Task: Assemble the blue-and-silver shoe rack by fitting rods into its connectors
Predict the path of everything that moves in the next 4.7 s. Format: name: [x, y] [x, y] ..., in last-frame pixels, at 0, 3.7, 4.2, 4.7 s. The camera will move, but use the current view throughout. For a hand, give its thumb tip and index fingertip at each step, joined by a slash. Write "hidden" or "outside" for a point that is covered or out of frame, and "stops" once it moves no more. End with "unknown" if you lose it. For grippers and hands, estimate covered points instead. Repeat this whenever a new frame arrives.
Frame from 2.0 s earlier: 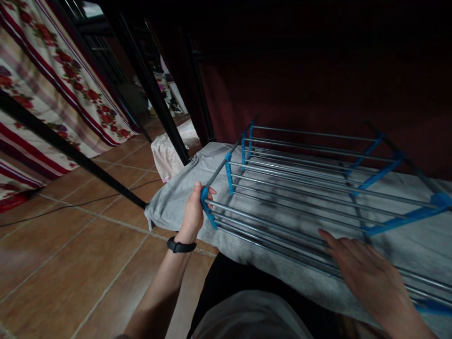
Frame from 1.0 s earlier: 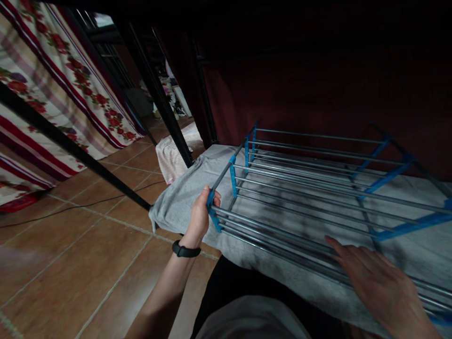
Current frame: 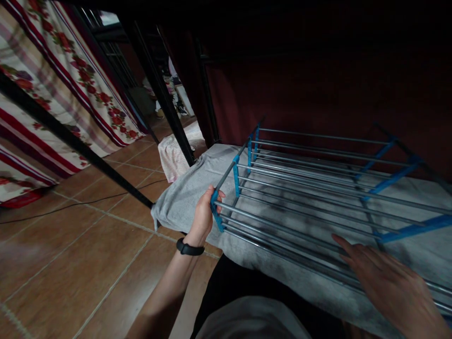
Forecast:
left hand: [213, 186]/[223, 196] [200, 190]/[207, 190] [214, 186]/[225, 202] [218, 188]/[225, 205]
right hand: [347, 262]/[335, 237] [376, 281]/[363, 255] [378, 276]/[365, 253] [376, 278]/[368, 256]

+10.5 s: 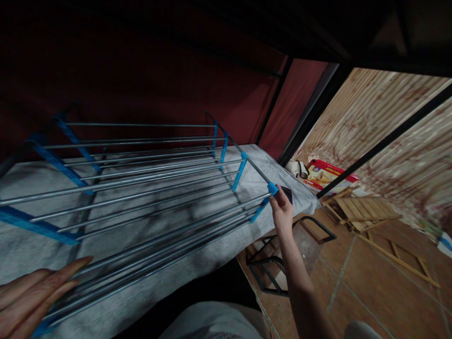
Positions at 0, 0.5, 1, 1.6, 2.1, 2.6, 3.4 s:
blue-and-silver shoe rack: [166, 184] [167, 184] [173, 190] [170, 190] [163, 185] stops
silver metal rod: hidden hidden [149, 246] [164, 231] [176, 234] [154, 247] [154, 247]
silver metal rod: [187, 238] [187, 238] [187, 238] [187, 238] [196, 293] [176, 316] [175, 263]
right hand: [271, 197]/[275, 185] [271, 197]/[276, 185] [221, 227]/[208, 213] [199, 225]/[193, 217] [197, 226]/[192, 229] [200, 260]/[189, 256] [230, 228]/[219, 223]

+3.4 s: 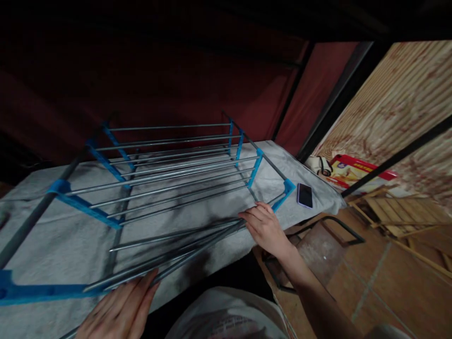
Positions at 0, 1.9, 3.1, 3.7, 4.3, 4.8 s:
silver metal rod: [198, 250] [203, 239] [204, 237] [215, 233] [214, 228] [204, 231]
right hand: [247, 222]/[237, 217] [252, 210]/[241, 203] [252, 211]/[242, 203] [236, 226]/[223, 217] stops

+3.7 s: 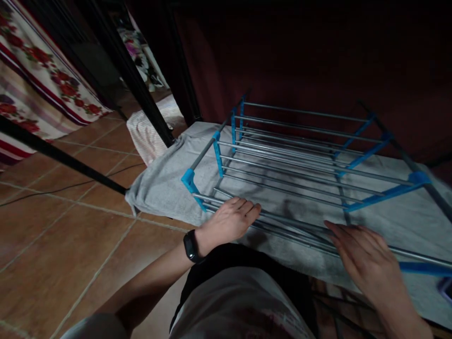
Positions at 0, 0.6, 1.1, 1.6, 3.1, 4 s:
silver metal rod: [286, 226] [287, 222] [282, 219] [280, 213] stops
left hand: [253, 217]/[261, 209] [253, 214]/[261, 206] [197, 187]/[201, 182] [189, 163]/[202, 171] [194, 163]/[206, 171] [194, 163]/[204, 172]

